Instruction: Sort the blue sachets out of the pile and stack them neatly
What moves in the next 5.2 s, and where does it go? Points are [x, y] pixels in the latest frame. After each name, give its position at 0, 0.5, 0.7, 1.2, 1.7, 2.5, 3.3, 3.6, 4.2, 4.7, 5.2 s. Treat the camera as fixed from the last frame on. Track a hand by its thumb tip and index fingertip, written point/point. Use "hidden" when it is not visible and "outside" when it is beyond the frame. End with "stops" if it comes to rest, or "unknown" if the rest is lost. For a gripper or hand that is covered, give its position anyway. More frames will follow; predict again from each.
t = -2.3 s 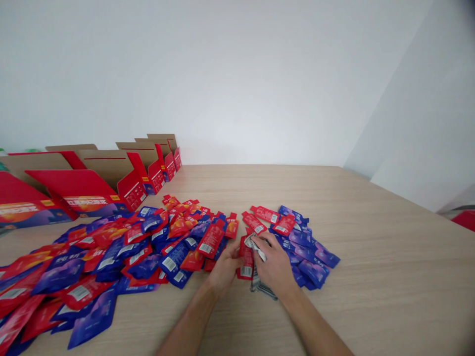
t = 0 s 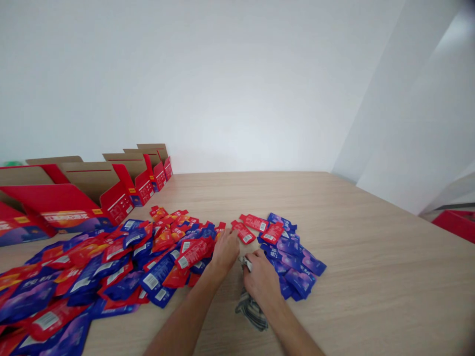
grey striped cloth: [251, 306] [254, 305] [254, 304] [241, 301] [238, 285] [235, 305] [244, 299] [246, 291] [243, 327] [244, 320] [267, 330]
red sachet: [244, 233] [240, 237] [241, 242] [227, 250] [232, 259] [226, 253] [234, 265] [237, 267] [211, 232] [205, 239] [202, 248]
left hand: [236, 239]/[240, 232] [249, 248]/[247, 243] [244, 250]/[245, 242] [221, 243]/[228, 242] [229, 249]/[236, 248] [225, 261]/[225, 243] [229, 248]/[241, 250] [231, 249]/[242, 251] [213, 239]/[215, 226] [215, 250]/[221, 240] [266, 249]/[261, 259]
right hand: [249, 265]/[245, 264] [254, 267]/[250, 265] [254, 265]/[250, 265] [239, 263]/[232, 253] [241, 258]/[236, 248] [235, 266]/[228, 262] [241, 260]/[234, 254] [246, 255]/[240, 247] [230, 278]/[222, 279] [235, 270]/[230, 274] [263, 277]/[260, 275]

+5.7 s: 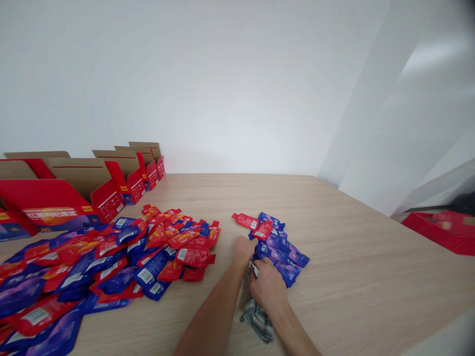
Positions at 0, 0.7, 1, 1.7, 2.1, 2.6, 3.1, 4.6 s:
grey striped cloth: [255, 314] [240, 282] [224, 277] [220, 281] [219, 276] [215, 290] [217, 278] [217, 315]
blue sachet: [256, 246] [228, 242] [218, 244] [219, 250] [219, 257] [215, 250] [219, 252] [217, 242]
left hand: [256, 239]/[255, 244] [224, 232]/[224, 236] [221, 255]/[225, 246] [216, 248]/[218, 240] [218, 250]/[220, 240] [208, 246]/[208, 238] [217, 248]/[221, 246] [214, 244]/[214, 236]
right hand: [255, 268]/[252, 270] [245, 248]/[241, 243] [233, 246]/[230, 242] [228, 264]/[214, 256] [230, 259]/[218, 250] [222, 270]/[210, 263] [225, 258]/[221, 249] [217, 288]/[214, 280]

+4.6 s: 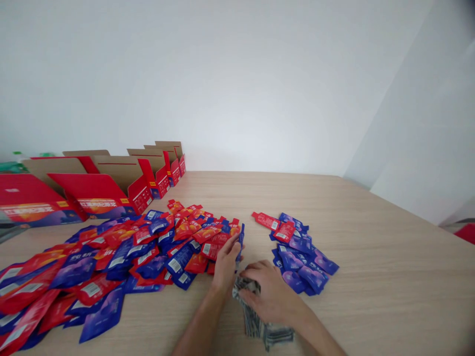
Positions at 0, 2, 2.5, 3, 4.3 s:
grey striped cloth: [254, 314] [246, 297] stops
heap of red and blue sachets: [125, 259] [110, 262] [99, 262] [89, 270] [97, 268]
left hand: [239, 242]/[237, 234] [207, 252]/[218, 233] [201, 237]/[214, 220] [149, 242]/[166, 220] [220, 255]/[222, 229]
right hand: [245, 286]/[240, 278] [217, 230]/[217, 222] unknown

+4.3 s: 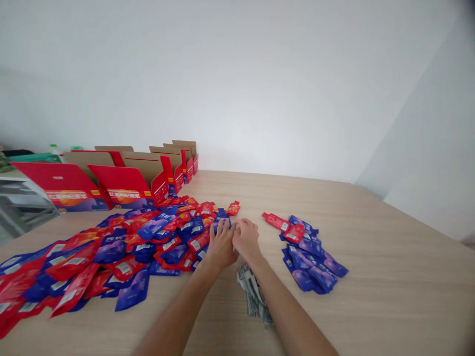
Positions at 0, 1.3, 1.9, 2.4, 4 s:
red sachet: [276, 222] [271, 221] [249, 223] [259, 224] [272, 236]
red sachet: [294, 233] [292, 231] [268, 228] [278, 232] [308, 247]
heap of red and blue sachets: [130, 249] [148, 240] stops
small bunch of blue sachets: [312, 260] [304, 250] [281, 249] [290, 243] [314, 248]
left hand: [235, 249]/[237, 226] [292, 248]/[287, 230] [268, 242]/[265, 230] [280, 253]/[275, 238] [249, 296]/[254, 259]
right hand: [239, 228]/[236, 222] [295, 242]/[296, 236] [280, 233]/[276, 226] unknown

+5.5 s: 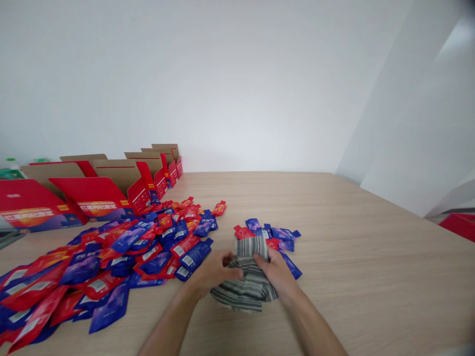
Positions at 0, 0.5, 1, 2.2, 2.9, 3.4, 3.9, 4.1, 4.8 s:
grey striped cloth: [246, 278] [242, 270] [241, 278] [241, 279] [260, 276] [260, 260] [239, 254] [236, 252] [226, 256]
red sachet: [243, 232] [243, 232] [243, 232] [243, 232] [242, 229] [236, 235] [223, 248] [223, 253] [224, 247]
left hand: [240, 273]/[242, 266] [230, 252]/[235, 260] [231, 250]/[235, 253] [239, 245]/[240, 244] [243, 228]/[237, 235] [237, 233]/[235, 233] [225, 248]/[224, 230] [224, 241]/[231, 238] [220, 238]/[230, 238]
right hand: [254, 254]/[250, 248] [265, 245]/[260, 247] [254, 263]/[251, 253] [241, 260]/[240, 257] [255, 246]/[257, 232] [254, 231]/[253, 222] [232, 254]/[226, 242] [230, 251]/[224, 245] [227, 261]/[218, 256]

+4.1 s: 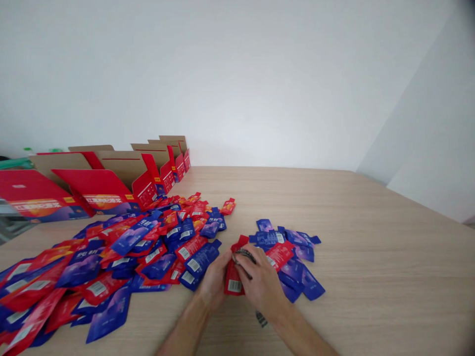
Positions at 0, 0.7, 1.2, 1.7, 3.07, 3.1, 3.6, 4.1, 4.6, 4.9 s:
grey striped cloth: [248, 263] [236, 267] [226, 293] [252, 317] [263, 301] [262, 303] [268, 340] [277, 309] [291, 295] [278, 293]
red sachet: [235, 270] [236, 261] [233, 259] [233, 272] [247, 281] [245, 282] [223, 240] [228, 240] stops
red sachet: [280, 254] [280, 254] [280, 254] [280, 254] [280, 254] [280, 254] [280, 254] [280, 254] [285, 252] [253, 255]
left hand: [234, 250]/[243, 246] [230, 246]/[242, 246] [228, 246]/[234, 248] [235, 255]/[231, 247] [244, 255]/[254, 253] [244, 255]/[254, 253] [228, 243]/[230, 233] [263, 241]/[265, 235] [286, 259]/[287, 253] [248, 248]/[250, 236]
right hand: [242, 263]/[234, 256] [239, 275]/[228, 269] [233, 297]/[226, 300] [243, 267]/[241, 262] [255, 257]/[249, 248] [255, 257]/[249, 248] [244, 286]/[235, 286] [272, 257]/[264, 251] [289, 248]/[283, 242] [272, 249]/[267, 239]

